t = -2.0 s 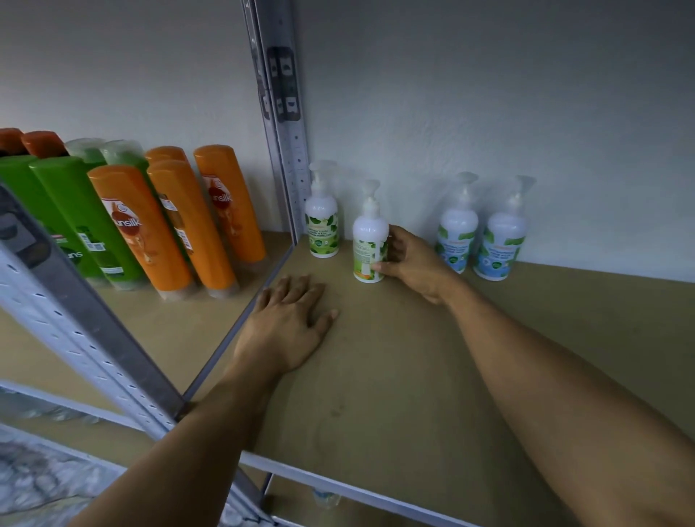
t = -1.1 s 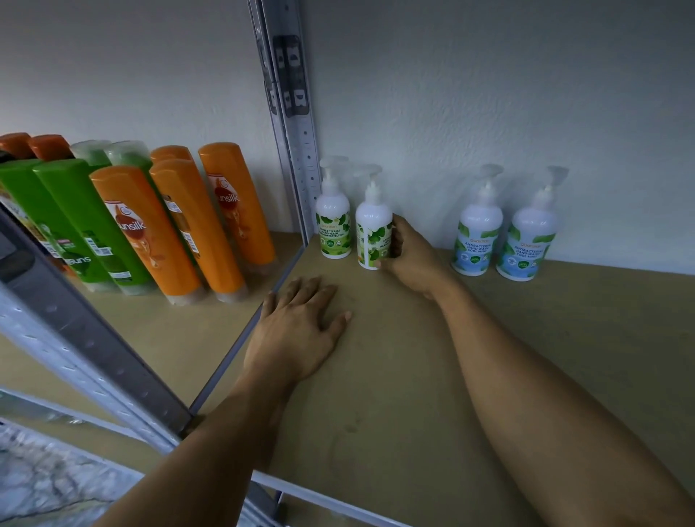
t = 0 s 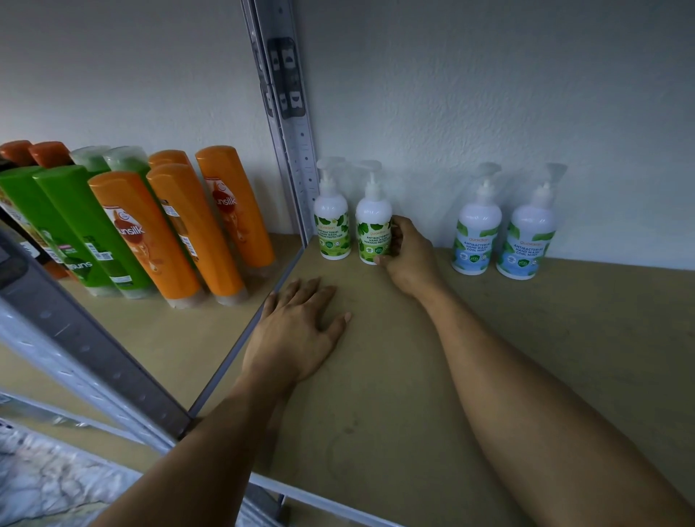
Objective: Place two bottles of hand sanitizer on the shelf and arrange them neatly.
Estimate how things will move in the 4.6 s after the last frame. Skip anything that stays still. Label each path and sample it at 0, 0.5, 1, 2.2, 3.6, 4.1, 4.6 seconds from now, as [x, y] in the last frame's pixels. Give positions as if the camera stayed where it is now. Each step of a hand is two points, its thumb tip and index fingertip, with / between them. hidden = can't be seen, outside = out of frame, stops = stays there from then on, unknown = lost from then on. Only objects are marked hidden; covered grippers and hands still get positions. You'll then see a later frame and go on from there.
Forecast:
left hand: [346, 312]/[333, 280] [346, 311]/[334, 280] [346, 311]/[333, 280] [346, 312]/[333, 280] [327, 358]/[321, 325] outside outside
right hand: [376, 258]/[388, 222] [368, 258]/[385, 221] [369, 257]/[384, 220] [367, 257]/[383, 224] [364, 399]/[373, 347] outside outside

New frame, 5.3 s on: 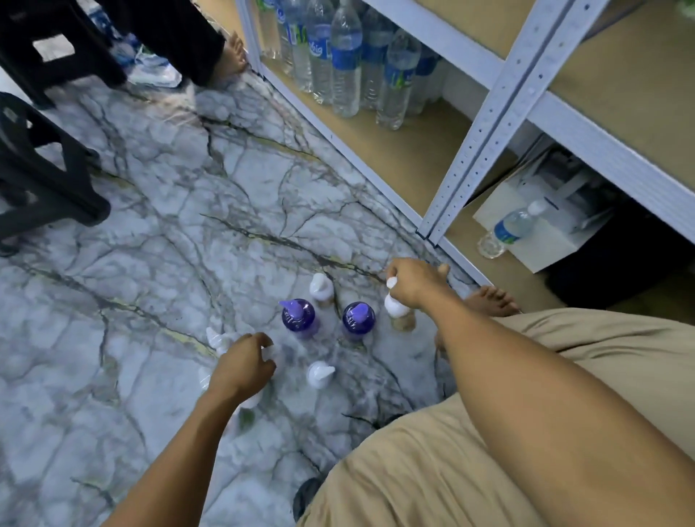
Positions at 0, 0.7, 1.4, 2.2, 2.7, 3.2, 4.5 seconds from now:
white pump bottle with blue label: [266, 354] [400, 300] outside outside outside outside outside
white pump bottle with yellow label: [400, 309] [549, 253] outside outside outside outside outside
left hand: [268, 362]/[267, 349] [415, 267]/[422, 247] outside outside outside outside outside
right hand: [401, 286]/[391, 281] [643, 184]/[639, 177] outside outside outside outside outside

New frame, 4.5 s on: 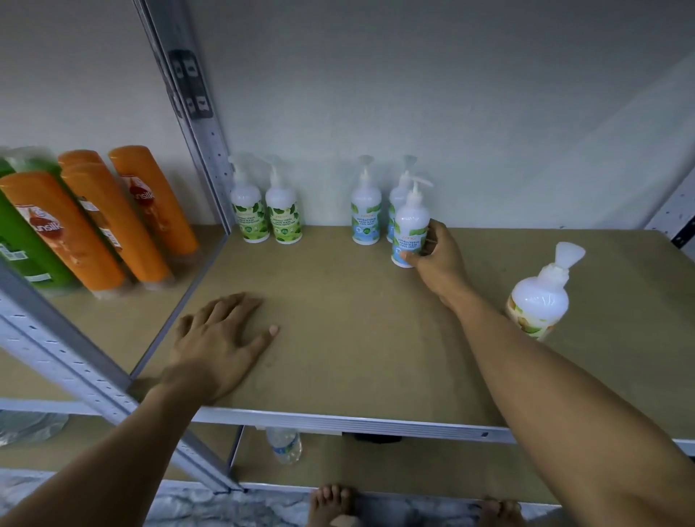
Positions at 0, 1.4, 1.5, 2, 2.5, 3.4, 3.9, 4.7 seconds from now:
white pump bottle with yellow label: [536, 308] [536, 308] [536, 308] [535, 322] [524, 315] [488, 237] [466, 217] [466, 214]
left hand: [272, 323]/[258, 296] [274, 319]/[260, 299] [273, 319]/[257, 293] [271, 319]/[257, 297] [327, 343]/[309, 316] [375, 304]/[356, 280] [372, 290]/[354, 266] [373, 289]/[356, 266]
right hand: [403, 257]/[420, 227] [399, 268]/[432, 235] [402, 292]/[434, 253] [527, 359]/[546, 346] [512, 347]/[529, 311] [480, 258]/[496, 231] [460, 238]/[474, 212] [452, 236]/[475, 219]

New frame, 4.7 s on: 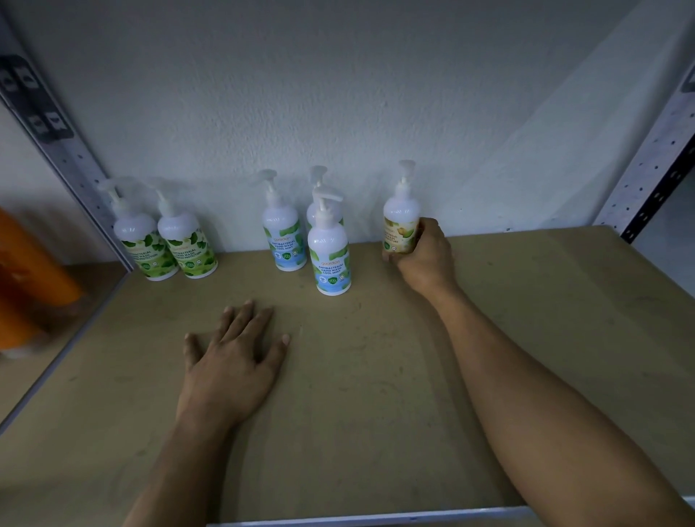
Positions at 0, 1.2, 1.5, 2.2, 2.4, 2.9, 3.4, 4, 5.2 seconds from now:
left hand: [283, 332]/[268, 302] [283, 333]/[269, 302] [283, 333]/[269, 302] [282, 333]/[268, 303] [282, 336]/[267, 308] [212, 485]/[216, 421] outside unknown
right hand: [385, 253]/[409, 231] [391, 256]/[400, 232] [392, 256]/[399, 231] [390, 255]/[399, 231] [388, 273]/[420, 246] [335, 445]/[350, 383] outside outside unknown

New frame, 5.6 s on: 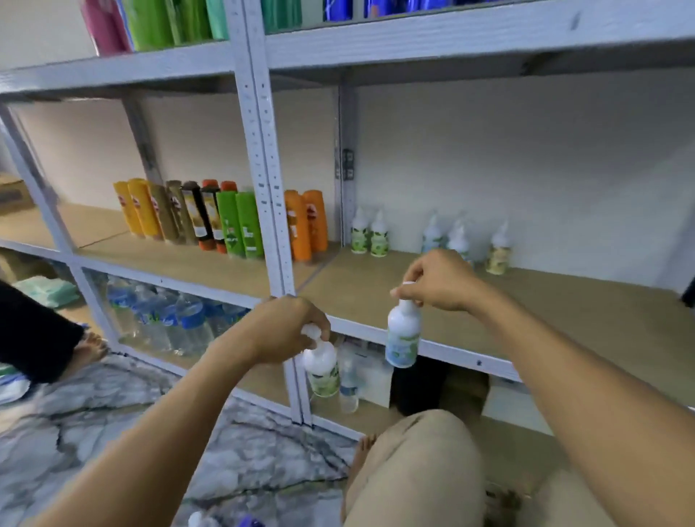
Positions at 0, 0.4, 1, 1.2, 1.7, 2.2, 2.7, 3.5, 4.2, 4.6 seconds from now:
white pump bottle with green label: [321, 367] [410, 305] [445, 282] [447, 283] [444, 286] [444, 275] [443, 277] [375, 267] stops
white pump bottle with blue label: [403, 335] [504, 302] [512, 293] [511, 294] [511, 294] [526, 286] [524, 287] [473, 282] [445, 277] [430, 262]
left hand: [314, 340]/[326, 337] [396, 262]/[412, 266] [435, 255]/[458, 250] [438, 268]/[441, 233] [453, 303]/[439, 282] [453, 290]/[439, 269] [450, 296]/[438, 276] [383, 282]/[371, 271] [450, 294]/[442, 274] [436, 275]/[429, 260]
right hand: [390, 293]/[406, 299] [495, 251]/[514, 260] [524, 238]/[524, 263] [544, 254]/[527, 267] [499, 309]/[516, 285] [514, 301]/[537, 280] [511, 306]/[527, 294] [462, 302]/[476, 286] [448, 301]/[465, 285] [460, 298]/[468, 291]

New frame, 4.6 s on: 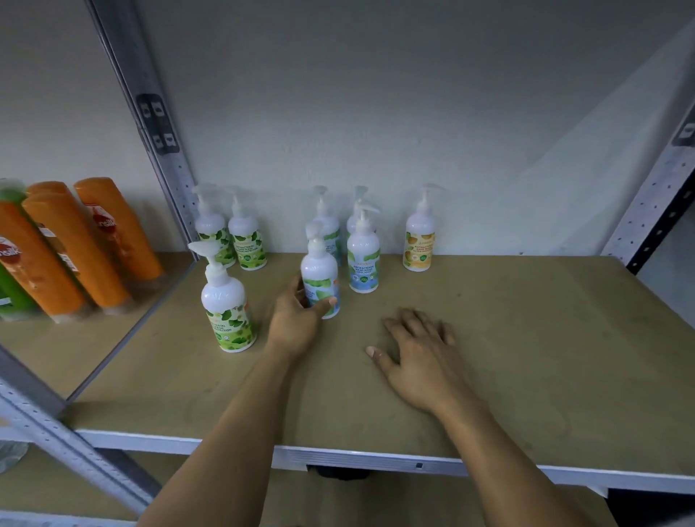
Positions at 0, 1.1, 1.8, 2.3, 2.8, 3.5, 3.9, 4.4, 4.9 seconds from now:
white pump bottle with green label: [228, 314] [228, 314] [228, 314] [228, 314] [228, 314] [228, 314] [228, 314] [216, 294] [195, 261]
white pump bottle with blue label: [320, 284] [322, 262] stops
left hand: [333, 301]/[321, 277] [338, 284]/[309, 264] [338, 282]/[315, 261] [338, 281]/[315, 262] [337, 283]/[316, 263] [180, 350]/[181, 335] [188, 347]/[171, 325] [171, 343]/[157, 324] [166, 338]/[142, 320]
right hand: [374, 345]/[384, 317] [372, 342]/[382, 316] [372, 342]/[381, 316] [371, 342]/[380, 316] [370, 343]/[382, 316] [353, 359]/[357, 326] [283, 375]/[292, 327] [210, 324]/[226, 286] [189, 288]/[204, 259]

